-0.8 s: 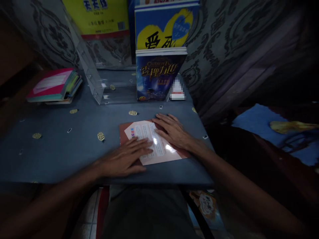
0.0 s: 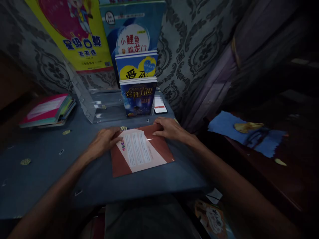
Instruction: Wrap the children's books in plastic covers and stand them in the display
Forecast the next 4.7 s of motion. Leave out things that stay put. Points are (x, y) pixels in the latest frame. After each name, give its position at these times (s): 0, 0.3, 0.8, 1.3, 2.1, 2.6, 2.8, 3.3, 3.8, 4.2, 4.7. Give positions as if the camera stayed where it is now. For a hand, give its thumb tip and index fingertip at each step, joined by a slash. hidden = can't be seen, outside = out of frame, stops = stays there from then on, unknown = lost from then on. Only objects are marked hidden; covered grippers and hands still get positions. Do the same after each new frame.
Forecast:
orange-bordered children's picture puzzle book: (141, 148) (151, 140) (139, 152) (139, 154) (140, 154) (137, 155) (139, 153) (139, 154) (132, 154) (137, 151) (141, 152)
left hand: (121, 136)/(119, 138) (125, 123)/(124, 121) (124, 132)/(124, 130) (123, 134)/(126, 130) (128, 141)/(129, 138) (130, 139)/(132, 134) (131, 138)/(133, 134) (132, 137)/(135, 134) (131, 141)/(140, 134) (158, 157)/(155, 149) (160, 156)/(155, 155)
right hand: (153, 132)/(154, 129) (165, 130)/(164, 132) (117, 187)/(114, 183) (126, 146)/(121, 145) (139, 138)/(135, 129) (152, 146)/(147, 133) (152, 155)/(145, 143) (153, 157)/(145, 146) (162, 142)/(157, 144) (165, 138)/(161, 144) (167, 139)/(163, 146)

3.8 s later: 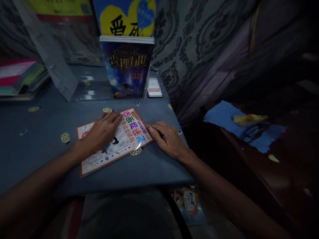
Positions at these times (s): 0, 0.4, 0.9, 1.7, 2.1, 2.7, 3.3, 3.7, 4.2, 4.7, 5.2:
orange-bordered children's picture puzzle book: (113, 139) (118, 136) (122, 138) (121, 138) (117, 138) (116, 139) (116, 140) (114, 139) (115, 140) (136, 126) (138, 126)
left hand: (114, 124)/(126, 118) (144, 145)/(141, 136) (146, 143)/(141, 142) (144, 141)/(140, 139) (144, 143)/(138, 141) (144, 144)/(138, 142) (145, 144)/(138, 142) (145, 146)/(139, 142) (95, 142)/(101, 128) (127, 135)/(128, 121) (124, 126)/(131, 118)
right hand: (149, 128)/(144, 130) (154, 123)/(149, 130) (155, 124)/(150, 132) (157, 132)/(151, 137) (156, 143)/(149, 137) (156, 141)/(148, 139) (156, 142)/(147, 141) (155, 149)/(149, 143) (155, 149)/(150, 141) (170, 131)/(168, 123) (146, 147)/(141, 137)

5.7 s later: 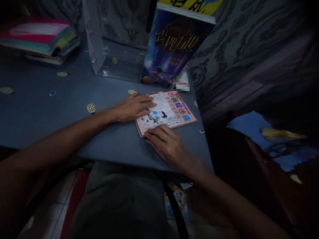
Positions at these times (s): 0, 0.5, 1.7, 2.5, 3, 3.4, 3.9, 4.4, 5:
right hand: (148, 139)/(143, 136) (184, 126)/(180, 119) (171, 137)/(161, 130) (144, 136)/(136, 130) (144, 134)/(138, 130) (145, 134)/(139, 134) (146, 133)/(141, 134) (147, 134)/(141, 135) (144, 144)/(138, 137)

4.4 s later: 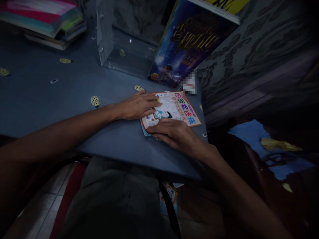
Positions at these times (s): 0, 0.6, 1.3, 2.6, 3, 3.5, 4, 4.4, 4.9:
orange-bordered children's picture puzzle book: (168, 113) (169, 112) (172, 111) (172, 111) (170, 111) (162, 113) (162, 114) (165, 115) (160, 121)
left hand: (154, 111)/(161, 105) (154, 111)/(161, 105) (132, 107)/(142, 100) (131, 130)/(152, 134) (153, 119)/(155, 120) (159, 107)/(161, 100) (158, 108)/(160, 100) (166, 105)/(167, 96) (158, 98)/(155, 98)
right hand: (152, 133)/(145, 134) (148, 143)/(142, 136) (150, 143)/(142, 135) (163, 140)/(158, 134) (173, 123)/(173, 112) (179, 98)/(181, 90) (179, 116)/(187, 105) (160, 128)/(178, 111) (159, 131)/(168, 112)

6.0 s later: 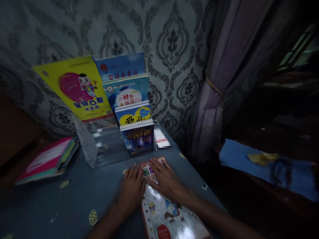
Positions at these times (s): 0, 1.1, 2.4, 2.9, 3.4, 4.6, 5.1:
orange-bordered children's picture puzzle book: (167, 202) (167, 198) (162, 198) (161, 194) (162, 197) (165, 199) (162, 200)
left hand: (143, 178)/(144, 171) (154, 196)/(148, 174) (187, 236)/(197, 222) outside/(208, 238) outside outside/(175, 214) outside/(173, 209)
right hand: (148, 179)/(147, 163) (156, 173)/(156, 159) (160, 169)/(157, 160) (159, 171)/(157, 160) (160, 170)/(158, 161) (159, 172)/(158, 160) (166, 191)/(165, 172)

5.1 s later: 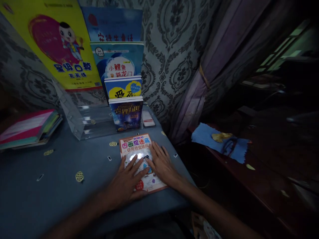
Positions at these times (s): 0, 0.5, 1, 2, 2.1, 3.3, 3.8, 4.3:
orange-bordered children's picture puzzle book: (143, 163) (141, 165) (141, 165) (139, 166) (139, 166) (128, 146) (125, 153) (102, 148)
left hand: (147, 194)/(150, 169) (138, 180)/(138, 161) (132, 175)/(129, 155) (126, 156)/(126, 153) (125, 156)/(127, 152) (102, 150)/(112, 148) (99, 148)/(107, 152) (71, 147)/(85, 147)
right hand: (146, 158)/(148, 145) (151, 167)/(151, 154) (152, 168)/(150, 152) (151, 170)/(149, 153) (151, 170)/(148, 153) (149, 150)/(148, 137) unknown

